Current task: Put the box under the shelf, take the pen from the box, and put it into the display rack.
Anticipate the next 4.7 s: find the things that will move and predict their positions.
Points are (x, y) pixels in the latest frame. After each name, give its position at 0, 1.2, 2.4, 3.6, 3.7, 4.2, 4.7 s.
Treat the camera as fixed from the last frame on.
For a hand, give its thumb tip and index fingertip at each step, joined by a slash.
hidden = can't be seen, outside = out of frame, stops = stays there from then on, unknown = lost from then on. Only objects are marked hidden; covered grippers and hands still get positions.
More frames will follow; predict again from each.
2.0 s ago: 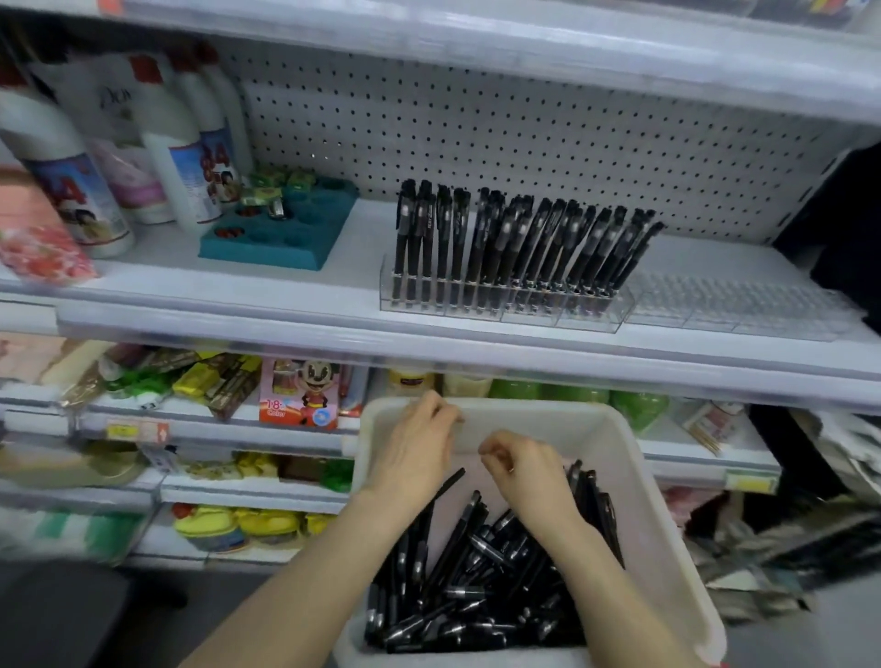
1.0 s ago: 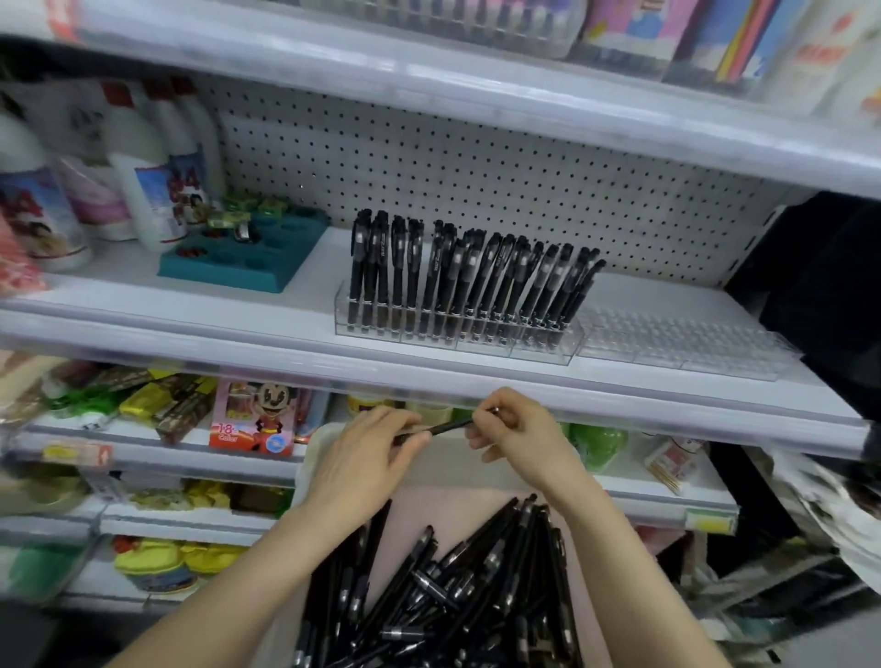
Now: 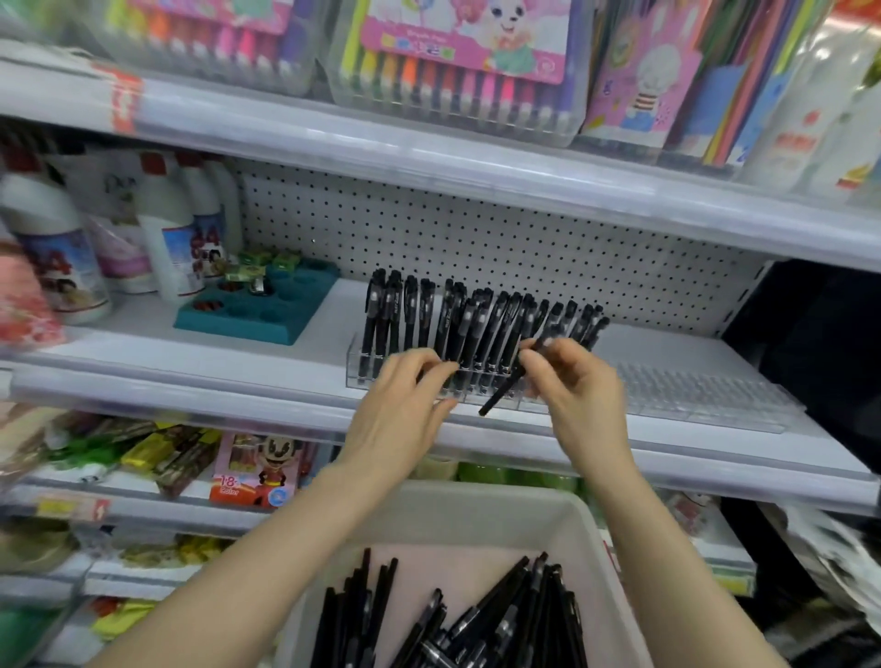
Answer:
black gel pen: hidden hidden (476, 471) (544, 326) (531, 325) (500, 341) hidden
left hand: (453, 403)/(454, 360) (412, 388)/(430, 357) (441, 394)/(447, 370) (433, 390)/(437, 354) (431, 390)/(437, 357) (427, 388)/(433, 356) (420, 389)/(432, 355)
right hand: (525, 356)/(521, 359) (466, 425)/(471, 428) (505, 472)/(498, 470) (544, 312)/(545, 316) (531, 308)/(534, 316) (497, 335)/(505, 353) (460, 492)/(455, 489)

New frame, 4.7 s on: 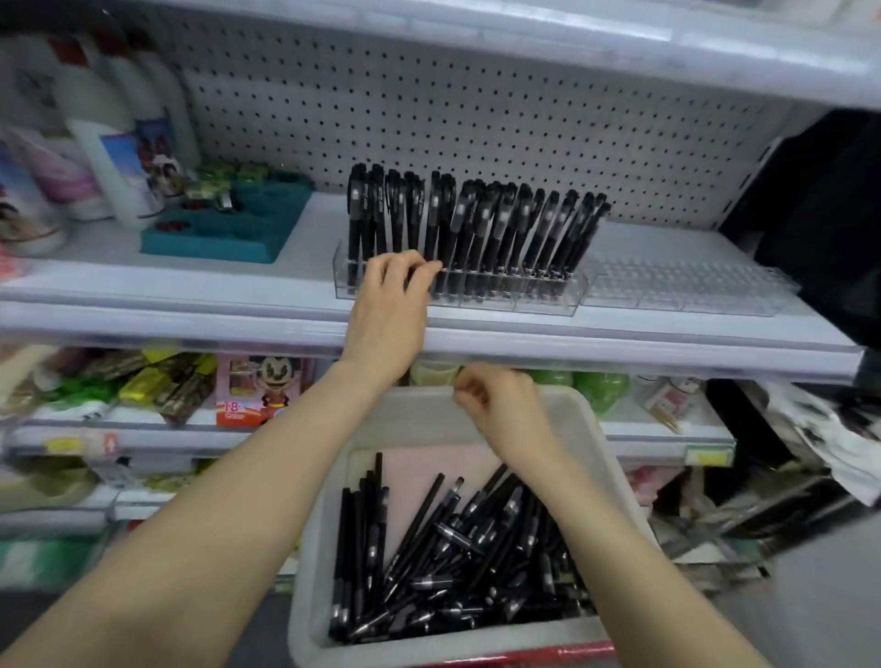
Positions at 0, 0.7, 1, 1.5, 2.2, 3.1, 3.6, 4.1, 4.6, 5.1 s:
black gel pen: (414, 525) (424, 489) (478, 363) (570, 220) (516, 239) hidden hidden hidden hidden hidden
black gel pen: hidden hidden (437, 517) (437, 517) (437, 517) (437, 517) (457, 456) (568, 243) (546, 215) (537, 234)
left hand: (413, 297)/(424, 260) (413, 301)/(425, 259) (410, 291)/(430, 256) (418, 297)/(430, 261) (409, 303)/(427, 264) (406, 301)/(424, 263) (406, 303)/(427, 264) (432, 306)/(454, 264) stops
right hand: (462, 393)/(457, 391) (457, 469)/(445, 465) (491, 401)/(490, 390) (549, 245)/(554, 246) (504, 255)/(517, 269) (479, 474)/(458, 470) (490, 432)/(482, 422) (607, 214)/(595, 204) (559, 185)/(557, 179) (536, 201)/(541, 204)

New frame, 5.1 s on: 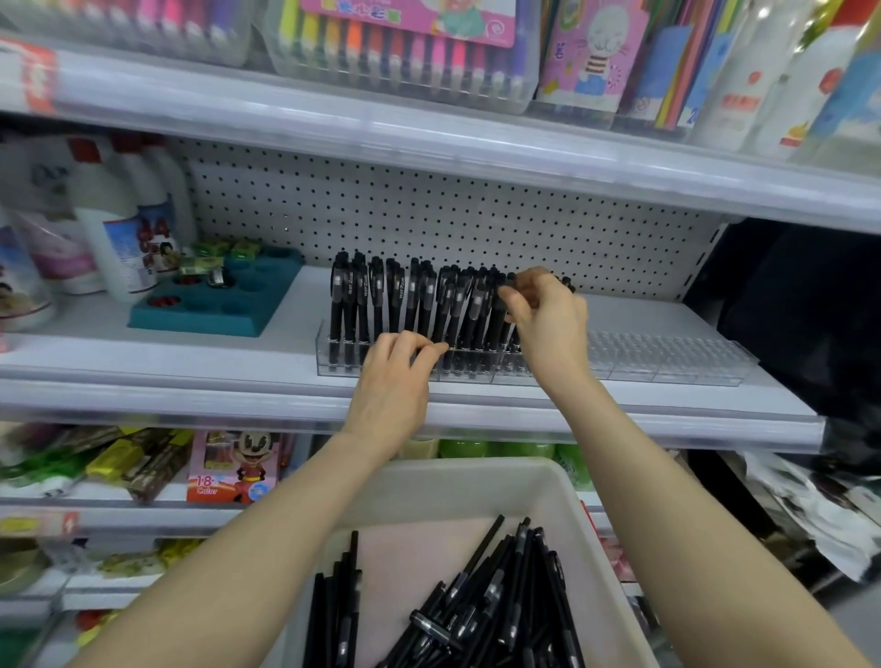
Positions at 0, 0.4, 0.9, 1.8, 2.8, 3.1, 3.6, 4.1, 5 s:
black gel pen: (475, 559) (475, 559) (459, 583) (522, 393) (518, 323) hidden hidden hidden hidden
black gel pen: hidden hidden hidden (399, 619) (399, 619) (399, 619) (393, 631) (438, 515) (449, 482)
left hand: (411, 375)/(435, 342) (412, 377)/(435, 342) (408, 380)/(431, 344) (438, 371)/(462, 342) (437, 376)/(464, 342) (437, 377)/(462, 342) (435, 376)/(462, 342) (435, 380)/(468, 346) (473, 478)/(478, 486)
right hand: (507, 286)/(512, 287) (509, 310)/(512, 307) (497, 541)/(474, 540) (520, 393)/(512, 393) (512, 325)/(516, 334) (512, 362)/(519, 362) (433, 582)/(410, 572) (482, 490)/(474, 492) (491, 507)/(489, 505)

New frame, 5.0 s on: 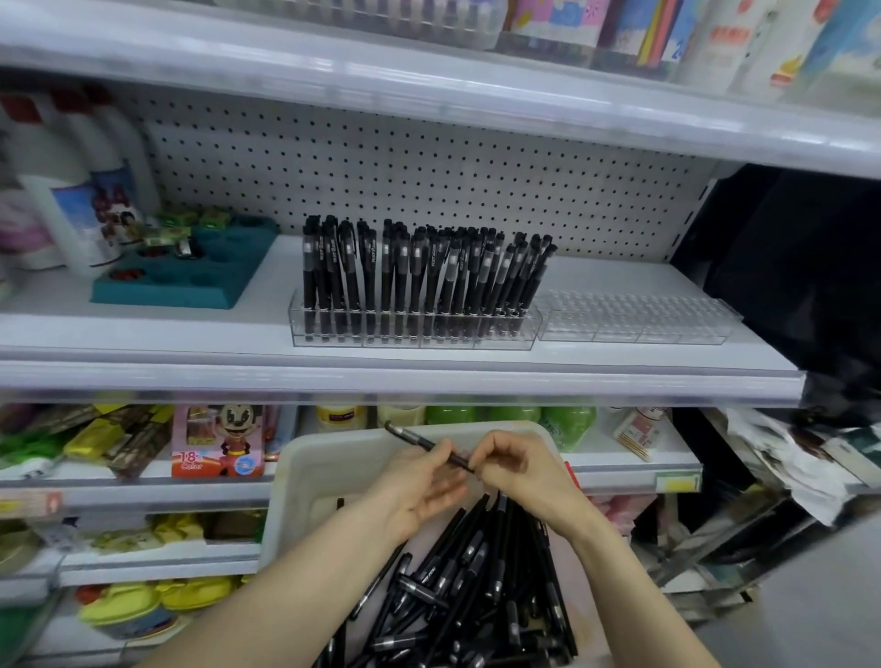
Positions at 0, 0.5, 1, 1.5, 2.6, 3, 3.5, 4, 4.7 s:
black gel pen: (431, 448) (489, 405) (539, 260) (517, 284) hidden hidden hidden hidden hidden
black gel pen: (383, 572) (383, 572) (383, 572) (383, 572) (409, 507) (534, 355) (538, 270) (530, 284) hidden
left hand: (456, 443)/(461, 451) (487, 412)/(487, 401) (430, 356)/(441, 310) (433, 345)/(439, 308) stops
right hand: (474, 470)/(472, 468) (494, 391)/(496, 395) (544, 248)/(542, 251) (514, 278)/(518, 282) (441, 500)/(431, 492) (527, 365)/(522, 360) (532, 277)/(536, 294) (517, 296)/(525, 314) (482, 418)/(486, 421)

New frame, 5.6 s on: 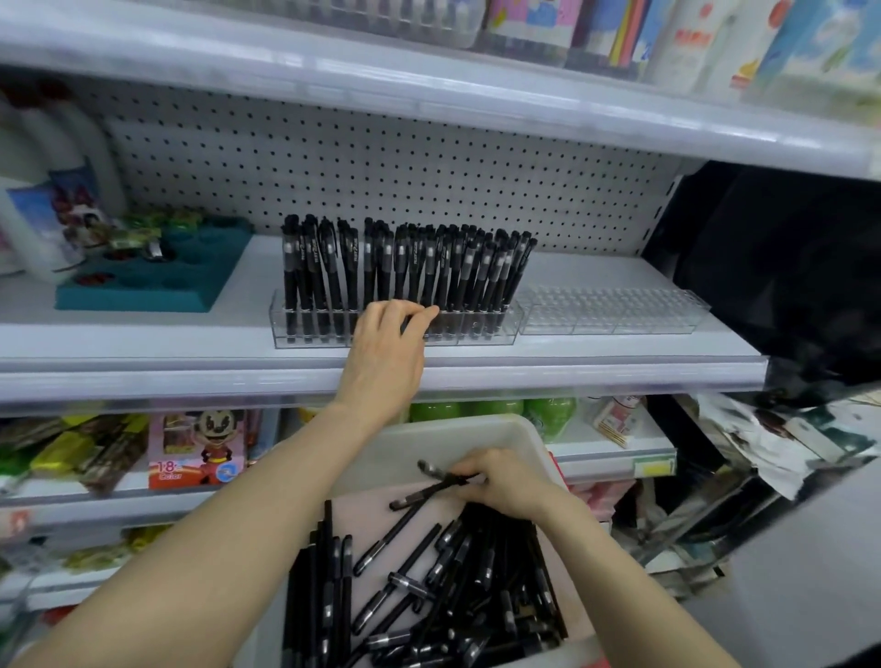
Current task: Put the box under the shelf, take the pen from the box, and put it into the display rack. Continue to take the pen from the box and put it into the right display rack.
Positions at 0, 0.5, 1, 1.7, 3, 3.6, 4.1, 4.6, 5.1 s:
black gel pen: (452, 477) (506, 361) (540, 263) (518, 284) hidden hidden hidden hidden hidden
black gel pen: hidden hidden hidden hidden (493, 424) (609, 270) (595, 237) (577, 240) (573, 251)
left hand: (412, 343)/(425, 306) (418, 345)/(435, 305) (427, 344)/(439, 306) (428, 344)/(440, 307) (420, 344)/(437, 307) (463, 346)/(480, 311) (517, 362)/(536, 319) (524, 362)/(535, 323) (501, 360)/(514, 326)
right hand: (452, 492)/(441, 480) (499, 367)/(488, 357) (539, 260)/(541, 271) (513, 290)/(520, 301) (491, 428)/(490, 421) (612, 265)/(611, 259) (596, 235)/(600, 226) (578, 239)/(581, 232) (577, 246)/(578, 238)

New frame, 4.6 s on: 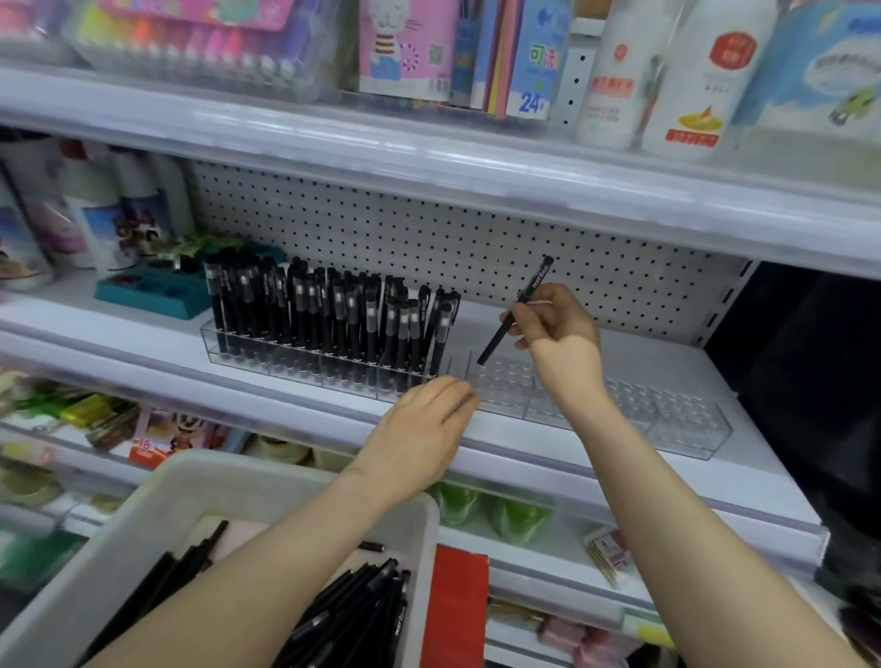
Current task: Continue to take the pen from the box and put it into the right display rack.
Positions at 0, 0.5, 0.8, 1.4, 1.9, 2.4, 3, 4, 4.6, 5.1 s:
black gel pen: (515, 310) (504, 321) (513, 322) (505, 310) (488, 339) stops
black gel pen: hidden hidden hidden hidden hidden hidden hidden hidden (305, 502) (303, 477)
left hand: (445, 436)/(467, 396) (412, 426)/(438, 393) (410, 426)/(437, 389) (442, 421)/(467, 377) (446, 424)/(465, 381) (445, 419)/(466, 379) (325, 486)/(343, 472) (298, 572)/(303, 554) (300, 493)/(305, 473) (295, 470)/(295, 462)
right hand: (522, 309)/(524, 301) (513, 316)/(517, 308) (522, 318)/(526, 310) (509, 311)/(512, 304) (487, 334)/(494, 330) (488, 341)/(493, 340) (391, 477)/(385, 462) (353, 561)/(347, 545) (329, 534)/(332, 534) (349, 510)/(343, 523)

